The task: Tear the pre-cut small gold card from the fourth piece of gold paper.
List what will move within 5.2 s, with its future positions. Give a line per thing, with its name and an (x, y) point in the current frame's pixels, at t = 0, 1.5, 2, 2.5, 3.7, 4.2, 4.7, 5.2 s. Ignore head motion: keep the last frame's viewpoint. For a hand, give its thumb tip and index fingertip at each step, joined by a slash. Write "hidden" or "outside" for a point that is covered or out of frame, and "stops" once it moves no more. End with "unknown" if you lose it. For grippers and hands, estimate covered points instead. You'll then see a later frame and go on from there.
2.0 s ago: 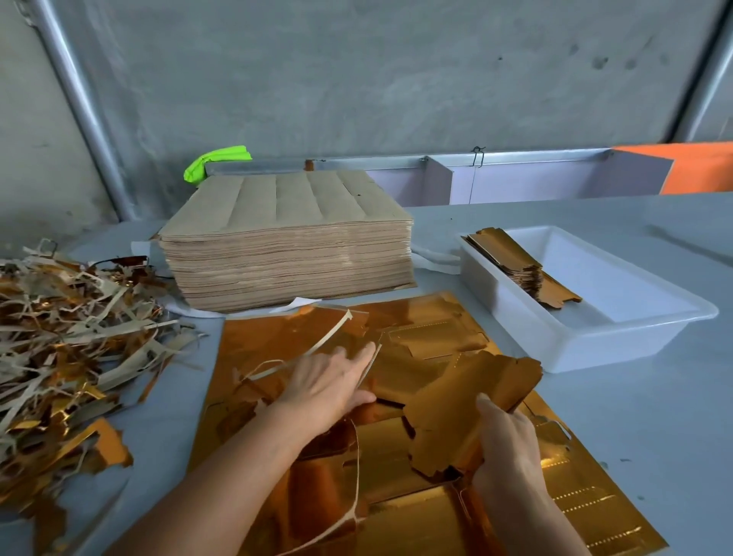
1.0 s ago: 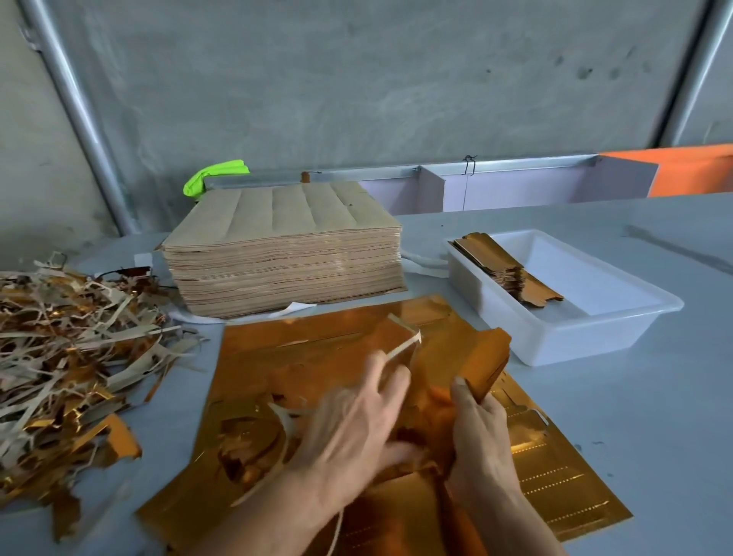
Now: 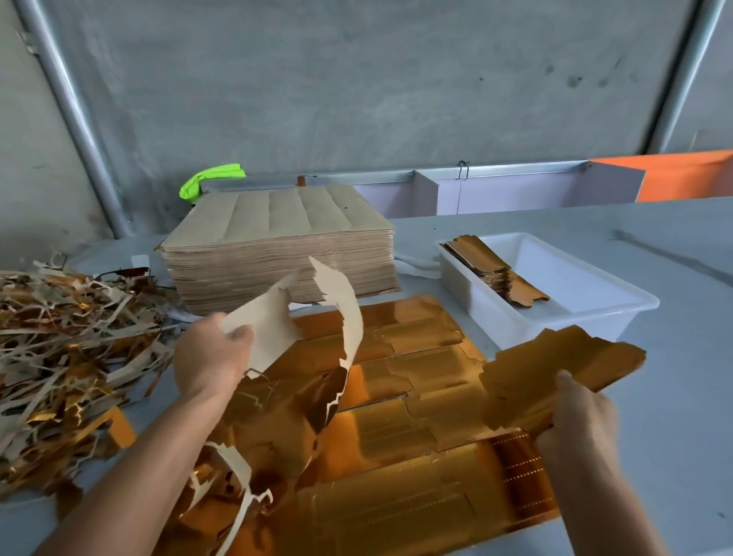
stack of small gold cards: (555, 373) (458, 395) (435, 407) (476, 447) (402, 454) (420, 457) (450, 423) (430, 400)
torn pre-cut gold paper sheet: (281, 395) (336, 443) (333, 450) (322, 408) (294, 436) (311, 402) (375, 392) (377, 384)
left hand: (246, 324)/(232, 321) (394, 387)/(387, 392) (404, 407)/(391, 411) (315, 278)/(329, 304) (351, 360)/(325, 315) (312, 363)/(312, 363) (361, 329)/(361, 328) (444, 405)/(410, 393)
right hand: (555, 365)/(553, 372) (434, 389)/(420, 395) (408, 406)/(411, 407) (472, 420)/(470, 419) (405, 427)/(406, 428) (421, 431)/(425, 425) (423, 413)/(408, 407) (416, 402)/(400, 405)

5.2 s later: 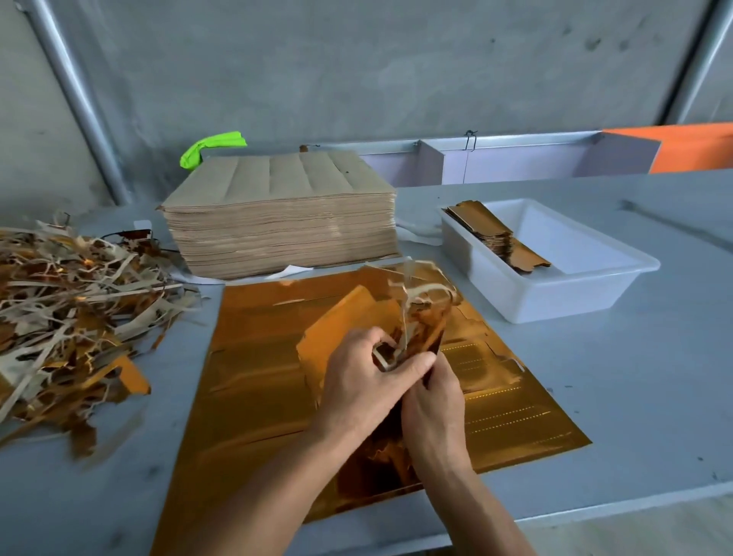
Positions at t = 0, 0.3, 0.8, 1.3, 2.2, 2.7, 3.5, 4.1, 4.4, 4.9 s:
stack of small gold cards: (424, 350) (419, 366) (413, 348) (397, 362) (414, 404) (404, 405) (409, 398) (405, 338) (407, 343) (458, 362)
torn pre-cut gold paper sheet: (372, 332) (371, 351) (385, 336) (369, 339) (369, 365) (371, 360) (345, 355) (357, 361) (350, 354) (305, 334)
left hand: (436, 351)/(404, 343) (376, 321)/(374, 329) (428, 330)/(405, 351) (409, 304)/(399, 355) (365, 340)/(380, 349) (363, 338)/(382, 342) (349, 332)/(343, 344) (394, 326)/(383, 335) (387, 323)/(378, 333) (254, 286)/(269, 295)
right hand: (411, 352)/(395, 354) (409, 369)/(393, 371) (413, 364)/(391, 358) (394, 355)/(385, 359) (417, 361)/(392, 371) (386, 378)/(379, 383) (406, 384)/(410, 371) (409, 335)/(397, 334) (384, 350)/(380, 342) (455, 356)/(468, 352)

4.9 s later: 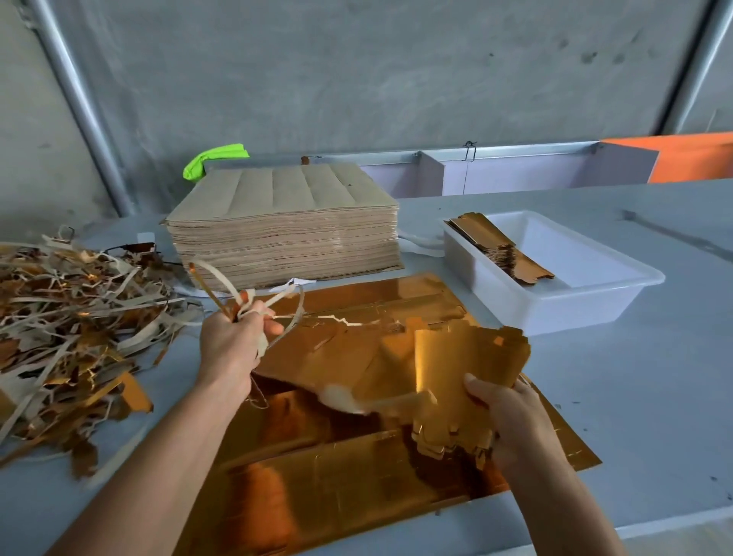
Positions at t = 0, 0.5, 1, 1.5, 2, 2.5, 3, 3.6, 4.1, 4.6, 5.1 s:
stack of small gold cards: (464, 378) (512, 373) (437, 385) (474, 361) (437, 340) (459, 356) (453, 348) (425, 357) (524, 357) (481, 338) (537, 361)
torn pre-cut gold paper sheet: (309, 350) (323, 359) (332, 378) (314, 360) (357, 352) (332, 346) (345, 356) (357, 352) (297, 358) (351, 358) (313, 360)
left hand: (259, 302)/(273, 311) (261, 338)/(273, 321) (402, 340)/(372, 297) (343, 309)/(341, 327) (410, 356)/(419, 337) (297, 313)/(294, 332) (352, 325)/(360, 330) (327, 300)/(340, 308) (186, 296)/(198, 305) (401, 410)/(399, 394) (289, 381)/(307, 375)
right hand: (461, 372)/(474, 368) (499, 365)/(510, 365) (438, 377)/(442, 373) (466, 354)/(456, 354) (425, 326)/(405, 342) (472, 339)/(463, 337) (463, 329)/(449, 346) (440, 338)/(431, 344) (529, 345)/(531, 352) (493, 324)/(491, 339) (555, 344)/(552, 350)

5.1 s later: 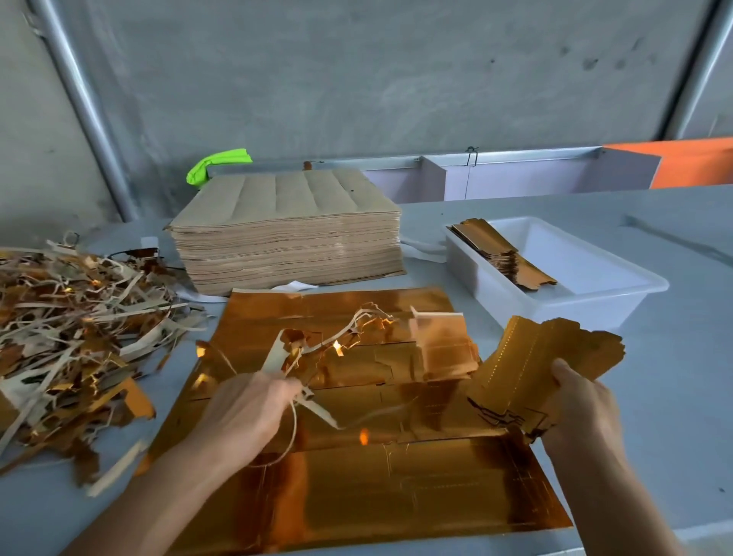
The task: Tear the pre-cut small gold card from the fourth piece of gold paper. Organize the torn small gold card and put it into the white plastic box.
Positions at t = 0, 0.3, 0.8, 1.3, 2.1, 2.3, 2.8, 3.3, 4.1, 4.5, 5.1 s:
stack of small gold cards: (541, 369) (528, 368) (525, 377) (480, 347) (458, 362) (456, 368) (510, 373) (496, 359) (413, 367) (411, 342) (395, 330)
torn pre-cut gold paper sheet: (315, 367) (309, 375) (294, 370) (299, 367) (295, 373) (293, 378) (277, 378) (197, 358) (222, 396) (234, 379) (234, 379)
left hand: (292, 388)/(310, 383) (271, 445)/(318, 370) (439, 412)/(411, 379) (440, 402)/(435, 394) (447, 412)/(444, 400) (400, 322)/(377, 327) (279, 303)/(297, 324) (195, 194)/(193, 214) (216, 359)/(227, 359) (244, 376)/(258, 300) (373, 353)/(355, 317)
right hand: (559, 353)/(555, 358) (542, 343)/(538, 345) (537, 351)/(532, 354) (467, 355)/(450, 373) (457, 364)/(440, 380) (460, 357)/(446, 366) (528, 357)/(514, 357) (516, 344)/(514, 336) (424, 348)/(420, 337) (419, 328)/(407, 325) (399, 349)/(389, 326)

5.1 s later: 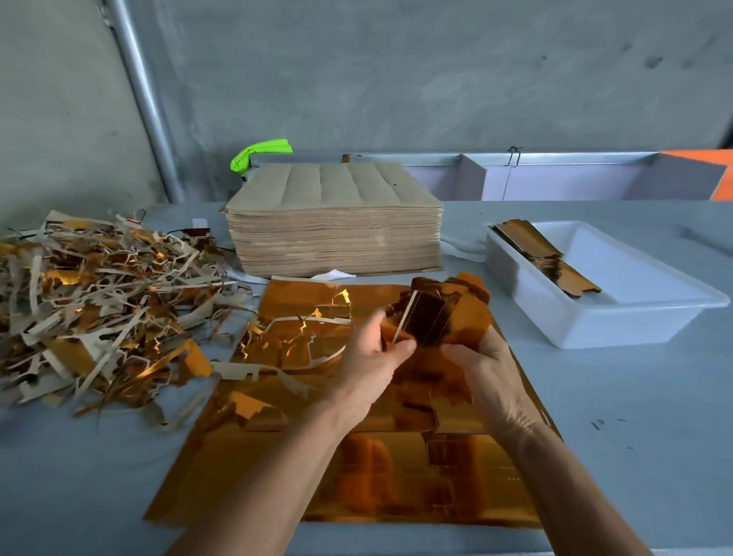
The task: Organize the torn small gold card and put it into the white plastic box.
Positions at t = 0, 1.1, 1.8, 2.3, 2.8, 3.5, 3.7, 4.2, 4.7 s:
stack of small gold cards: (438, 321) (445, 351) (443, 372) (443, 372) (459, 346) (439, 358) (439, 365) (448, 345) (443, 353)
left hand: (414, 341)/(398, 306) (399, 343)/(415, 321) (421, 364)/(412, 338) (411, 337)/(413, 341) (420, 341)/(403, 332) (400, 308)/(401, 309) (396, 308)/(405, 308) (417, 333)/(425, 341) (429, 365)/(438, 344)
right hand: (441, 339)/(433, 316) (482, 322)/(479, 311) (507, 328)/(470, 346) (467, 378)/(463, 356) (446, 344)/(458, 335) (432, 358)/(433, 363) (435, 359)/(431, 355) (440, 343)/(446, 322) (446, 357)/(441, 332)

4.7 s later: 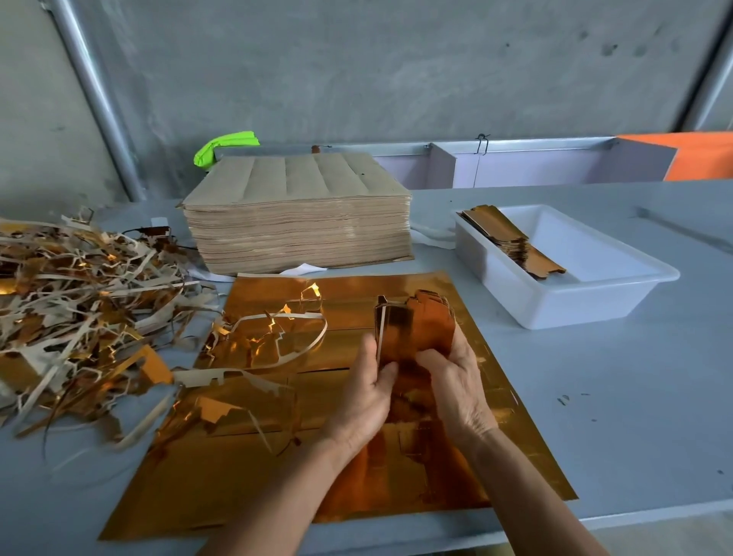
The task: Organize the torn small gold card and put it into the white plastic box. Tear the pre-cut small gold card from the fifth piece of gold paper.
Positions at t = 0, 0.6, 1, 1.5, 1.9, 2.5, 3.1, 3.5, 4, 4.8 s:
stack of small gold cards: (412, 342) (413, 332) (416, 358) (406, 361) (404, 322) (497, 282) (578, 225) (549, 235) (535, 245) (530, 236)
left hand: (399, 355)/(406, 333) (386, 352)/(394, 340) (387, 345)/(398, 314) (381, 358)/(387, 340) (375, 336)/(355, 313) (472, 290)/(475, 289) (554, 245)/(559, 235) (559, 263)/(561, 244) (553, 256)/(555, 236) unknown
right hand: (416, 346)/(409, 321) (414, 340)/(407, 327) (449, 305)/(435, 320) (459, 316)/(438, 334) (447, 320)/(453, 320) (509, 292)/(508, 283) (606, 243)/(596, 227) (583, 236)/(566, 231) (560, 253)/(551, 247) (550, 251)/(550, 257)

